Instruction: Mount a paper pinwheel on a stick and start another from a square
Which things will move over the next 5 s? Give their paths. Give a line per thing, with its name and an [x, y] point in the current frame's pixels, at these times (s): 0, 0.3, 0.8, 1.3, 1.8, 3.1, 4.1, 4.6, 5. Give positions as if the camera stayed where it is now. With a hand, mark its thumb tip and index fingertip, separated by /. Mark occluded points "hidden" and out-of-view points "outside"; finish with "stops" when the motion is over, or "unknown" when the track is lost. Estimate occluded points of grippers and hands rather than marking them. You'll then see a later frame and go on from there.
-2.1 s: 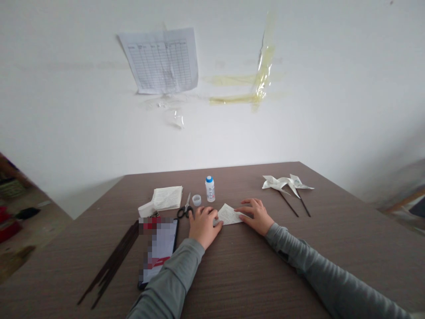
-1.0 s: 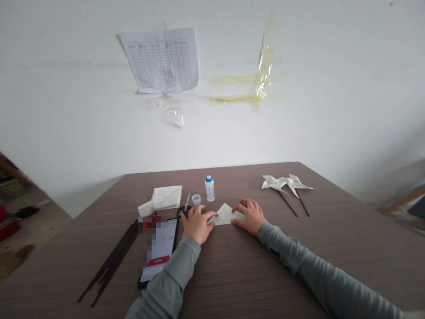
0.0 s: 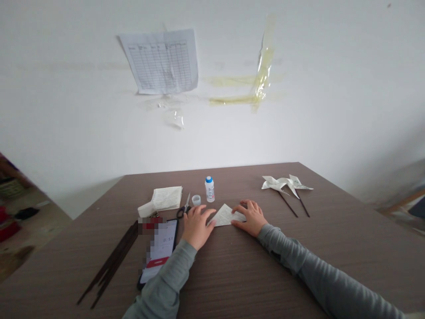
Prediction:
left hand: [210, 221]/[214, 211] [220, 224]/[223, 217] [224, 224]/[223, 215] [216, 225]/[220, 209] [203, 227]/[211, 215] [222, 223]/[223, 219] [218, 224]/[220, 215] [206, 227]/[212, 218] [202, 228]/[208, 218]
right hand: [233, 222]/[230, 214] [232, 222]/[230, 214] [229, 223]/[229, 214] [237, 223]/[233, 214] [245, 223]/[238, 216] [229, 221]/[230, 214] [241, 220]/[231, 210] unknown

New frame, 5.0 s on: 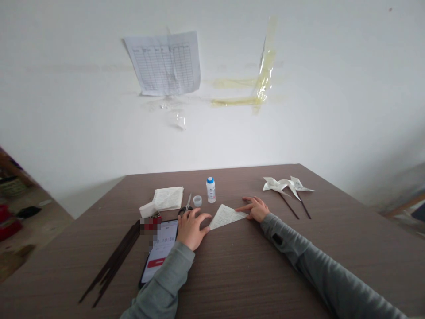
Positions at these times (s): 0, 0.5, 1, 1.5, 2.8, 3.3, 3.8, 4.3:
left hand: [204, 227]/[210, 218] [203, 224]/[211, 216] [207, 221]/[214, 216] [207, 222]/[213, 219] [209, 222]/[211, 225] [210, 225]/[220, 214] [225, 229]/[226, 214] [223, 233]/[215, 213]

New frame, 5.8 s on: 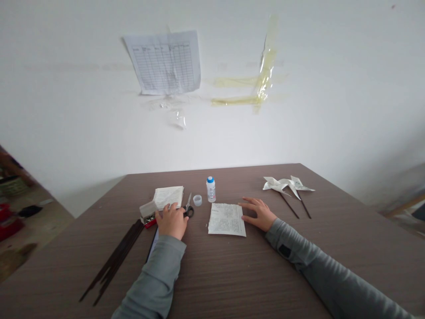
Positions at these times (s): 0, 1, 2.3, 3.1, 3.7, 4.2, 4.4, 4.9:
black-handled scissors: [188, 206] [186, 204] [219, 215] [222, 216] [233, 214] [242, 212] [242, 213] [244, 207]
left hand: [182, 217]/[186, 214] [180, 210]/[184, 211] [219, 225]/[222, 228] [213, 224]/[213, 223] [213, 225]/[213, 222] [210, 225]/[214, 217] [217, 230]/[221, 224] [217, 229]/[223, 225]
right hand: [240, 218]/[235, 206] [238, 223]/[234, 212] [238, 223]/[234, 212] [233, 223]/[228, 221] [238, 218]/[236, 216] [250, 216]/[245, 212] [250, 216]/[245, 214] [251, 213]/[245, 207]

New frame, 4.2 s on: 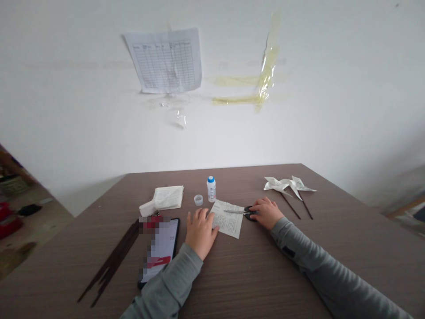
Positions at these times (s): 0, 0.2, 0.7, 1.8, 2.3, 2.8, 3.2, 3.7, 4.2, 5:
square of printed paper: [226, 219] [227, 219] [227, 217] [229, 220] [230, 219] [231, 216] [229, 206] [228, 203] [228, 202] [215, 197]
black-handled scissors: [243, 213] [243, 213] [246, 207] [249, 200] [246, 202] [246, 203] [251, 198] [251, 197] [251, 197] [245, 217]
left hand: [211, 226]/[215, 217] [218, 230]/[222, 224] [218, 229]/[224, 225] [222, 232]/[225, 229] [222, 233]/[229, 226] [216, 227]/[216, 216] [217, 221]/[217, 218] [230, 218]/[223, 218] [232, 221]/[224, 219] [224, 214]/[213, 215]
right hand: [251, 216]/[246, 212] [251, 216]/[247, 215] [252, 213]/[246, 208] [250, 207]/[246, 206] [248, 210]/[244, 207] [249, 210]/[246, 206] [246, 204]/[247, 202] [242, 203]/[248, 202] [239, 201]/[248, 201] [238, 220]/[247, 219]

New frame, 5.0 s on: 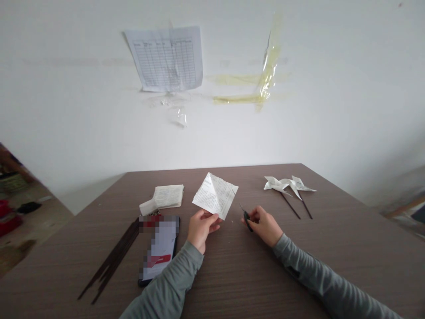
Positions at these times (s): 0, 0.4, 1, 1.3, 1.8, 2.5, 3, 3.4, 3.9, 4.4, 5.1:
square of printed paper: [216, 196] [211, 192] [206, 191] stops
black-handled scissors: [246, 216] [243, 222] [236, 228] [233, 230] stops
left hand: [225, 214]/[215, 215] [221, 210]/[211, 212] [218, 207]/[209, 209] stops
right hand: [238, 219]/[247, 218] [239, 225]/[235, 220] [230, 235]/[230, 232] [227, 239]/[228, 235] stops

